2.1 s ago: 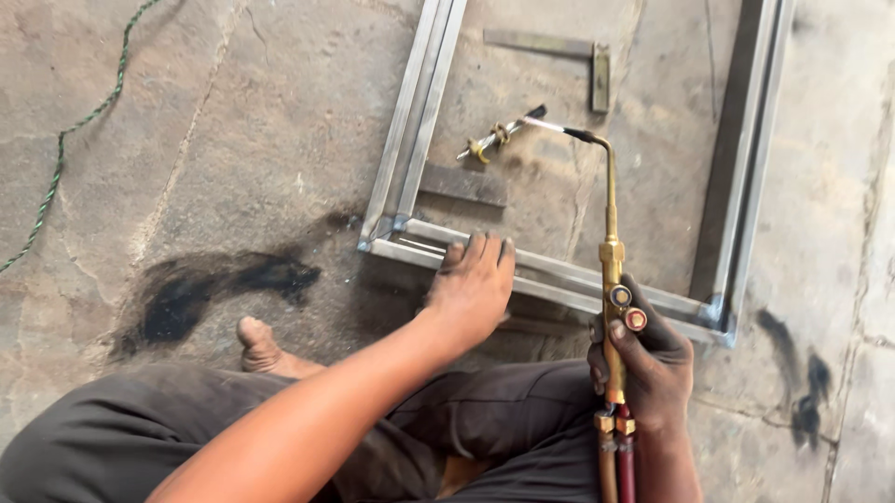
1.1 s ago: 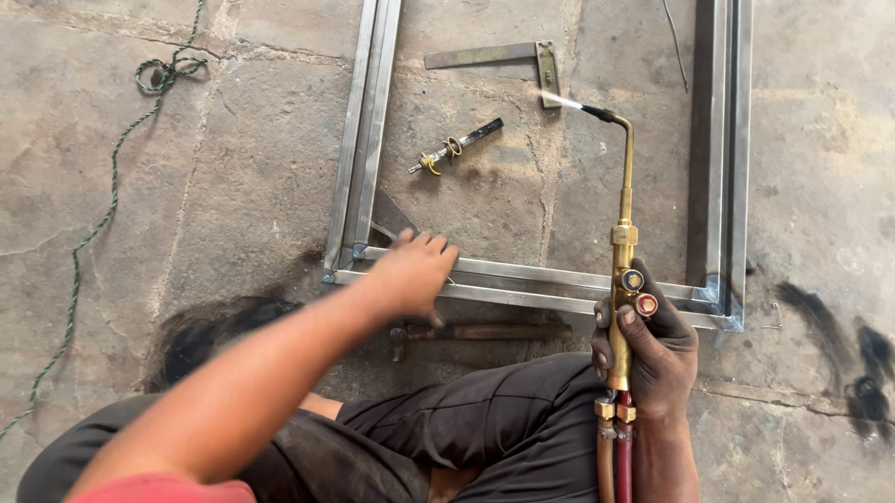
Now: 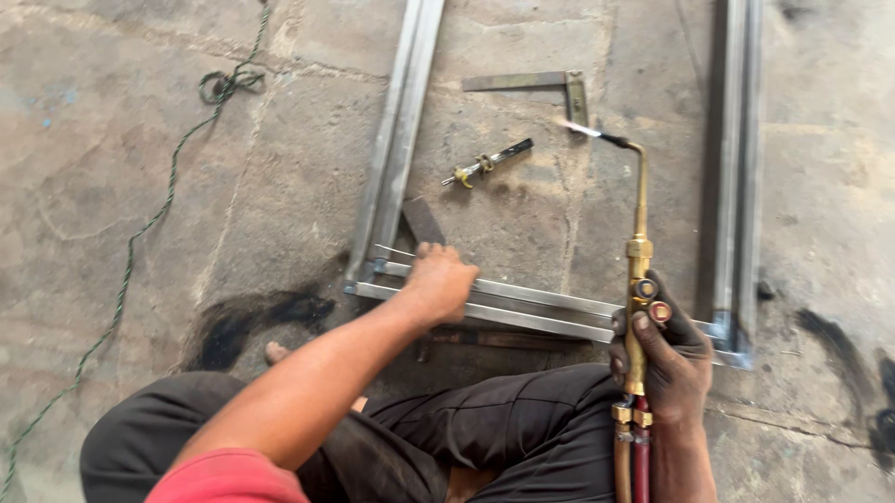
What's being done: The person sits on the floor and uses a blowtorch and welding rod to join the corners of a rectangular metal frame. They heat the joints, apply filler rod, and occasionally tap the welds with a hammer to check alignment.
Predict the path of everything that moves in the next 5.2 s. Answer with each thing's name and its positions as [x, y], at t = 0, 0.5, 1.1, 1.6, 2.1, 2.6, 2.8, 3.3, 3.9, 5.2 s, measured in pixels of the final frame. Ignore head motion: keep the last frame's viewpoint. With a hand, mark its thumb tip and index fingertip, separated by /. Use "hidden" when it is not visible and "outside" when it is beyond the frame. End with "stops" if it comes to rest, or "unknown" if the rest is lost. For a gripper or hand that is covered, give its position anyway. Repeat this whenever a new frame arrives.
brass welding torch: [639, 268] [634, 268] [638, 270] [639, 274] [567, 341] [507, 359] [486, 360] [493, 361] [529, 336] [497, 349]
thin filler rod: [411, 254] [409, 253] [398, 253] [409, 251] [372, 225] [336, 202] [334, 196] [335, 195] [276, 231] [350, 268]
flat dark metal plate: [425, 228] [431, 237] [432, 235] [441, 237] stops
rectangular metal tube frame: [566, 147] [572, 158] [577, 138] [585, 151] [449, 226] stops
left hand: [455, 301]/[467, 282] [457, 345]/[467, 264] [443, 323]/[460, 266] [448, 320]/[448, 292] [391, 190]/[359, 195] [429, 196]/[404, 177] [427, 192]/[406, 185] [426, 193]/[406, 188] [341, 186]/[339, 166] [352, 270]/[354, 260]
right hand: [640, 318]/[648, 276] [637, 318]/[645, 274] [638, 323]/[645, 280] [638, 324]/[644, 282] [583, 398]/[586, 351] [522, 419]/[516, 365] [505, 420]/[497, 367] [508, 418]/[501, 370] [540, 395]/[544, 349] [524, 405]/[511, 358]

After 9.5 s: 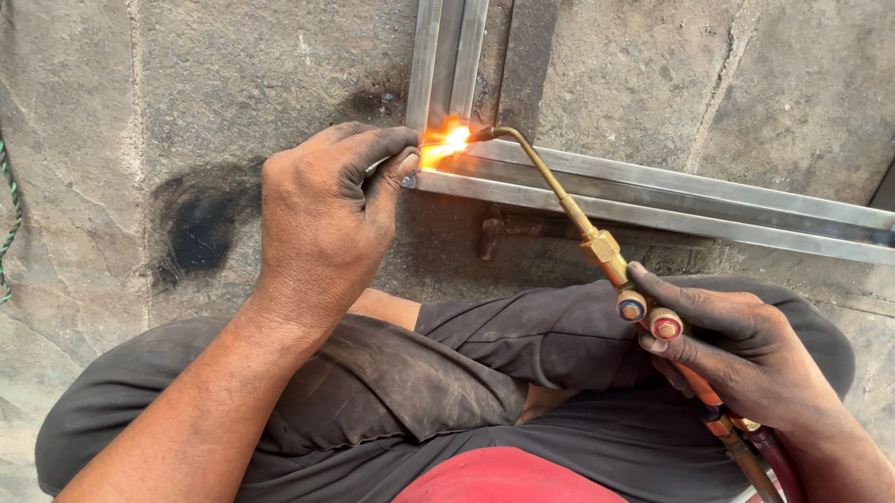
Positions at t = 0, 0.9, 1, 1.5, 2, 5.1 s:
thin filler rod: [414, 148] [413, 149] [414, 148] [392, 129] [398, 131] hidden
left hand: [413, 152]/[413, 136] [411, 156]/[412, 140] [411, 155]/[412, 139] [392, 132]/[387, 118] [396, 134]/[391, 120] unknown

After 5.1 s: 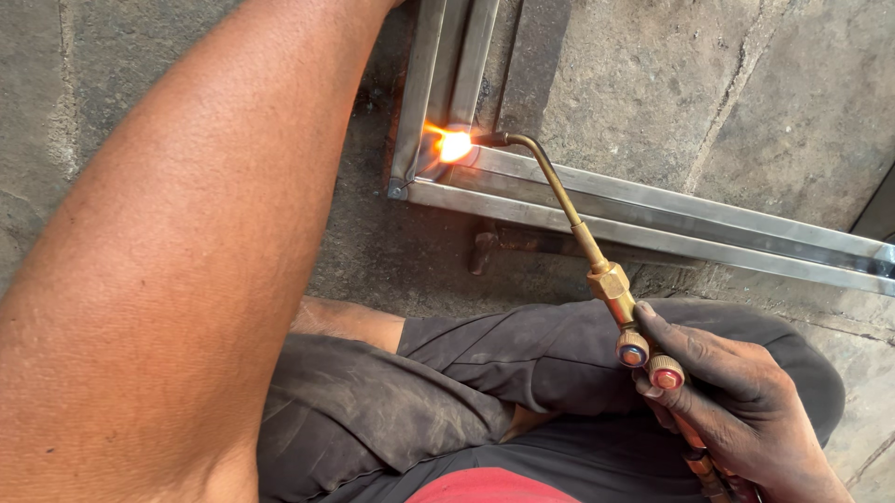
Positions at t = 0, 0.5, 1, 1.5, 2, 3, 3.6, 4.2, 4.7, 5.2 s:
brass welding torch: [617, 298] [626, 300] [651, 290] [628, 290] [625, 295] [599, 311] [567, 316] stops
thin filler rod: hidden hidden hidden [360, 185] [421, 161] [315, 174] [362, 203] stops
right hand: [648, 388]/[637, 310] [664, 390]/[651, 308] [686, 381]/[679, 301] [665, 381]/[648, 311] [654, 377]/[646, 301] [626, 399]/[624, 328] [599, 399]/[590, 329] stops

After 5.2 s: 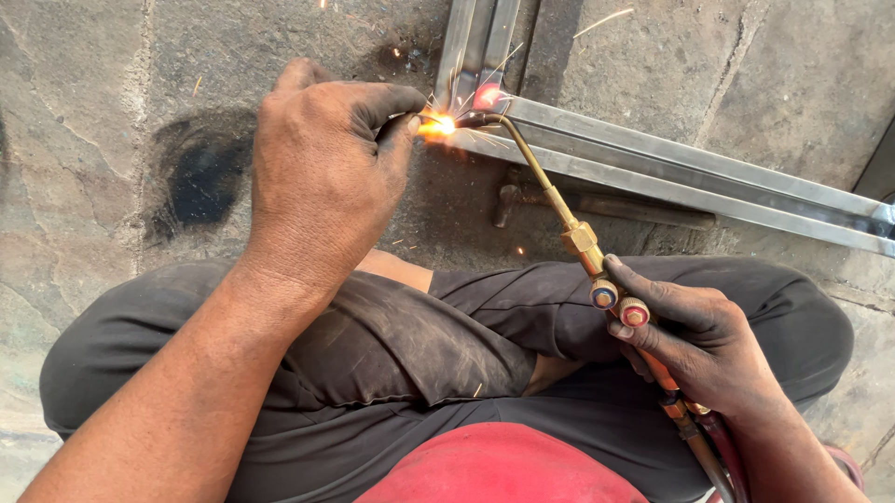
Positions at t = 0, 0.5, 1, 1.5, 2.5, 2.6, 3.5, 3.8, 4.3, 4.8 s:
thin filler rod: [422, 116] [420, 117] [420, 116] [421, 117] [418, 119] [417, 120] [418, 120] [416, 119] [397, 90] [396, 91]
left hand: [412, 122]/[415, 96] [418, 124]/[418, 101] [410, 123]/[414, 105] [413, 126]/[413, 104] [409, 124]/[413, 106] [410, 126]/[412, 108] [406, 124]/[411, 109] [406, 124]/[409, 106] [380, 88]/[385, 73] [381, 87]/[386, 72]

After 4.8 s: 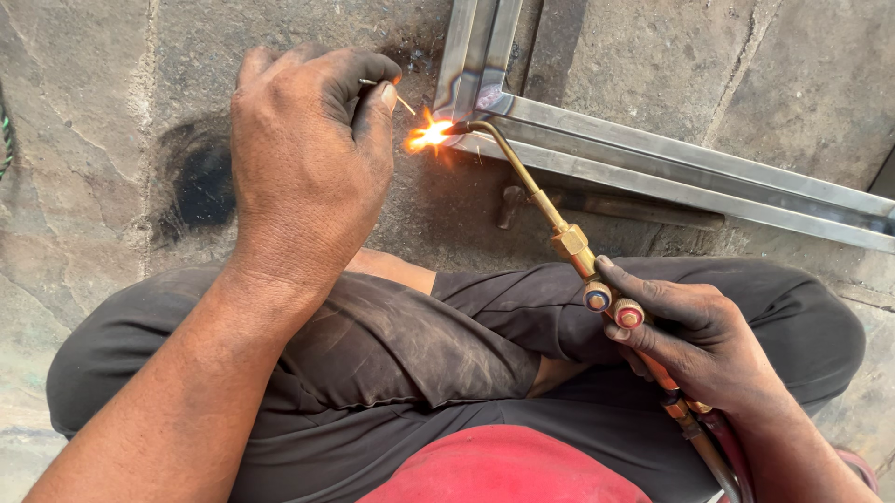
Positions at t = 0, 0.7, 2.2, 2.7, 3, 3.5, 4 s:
brass welding torch: [579, 256] [600, 253] [714, 221] [723, 336] [751, 411] [718, 407] [580, 291]
thin filler rod: [396, 95] [378, 70] [354, 27] [13, 119] outside outside [325, 138]
left hand: [381, 91]/[385, 77] [364, 55]/[359, 64] [318, 13]/[322, 9] outside outside outside [311, 160]/[301, 135]
right hand: [617, 332]/[602, 265] [632, 328]/[625, 264] [730, 330]/[724, 206] [714, 432]/[733, 340] [729, 494]/[757, 412] [675, 501]/[727, 406] [568, 392]/[599, 312]

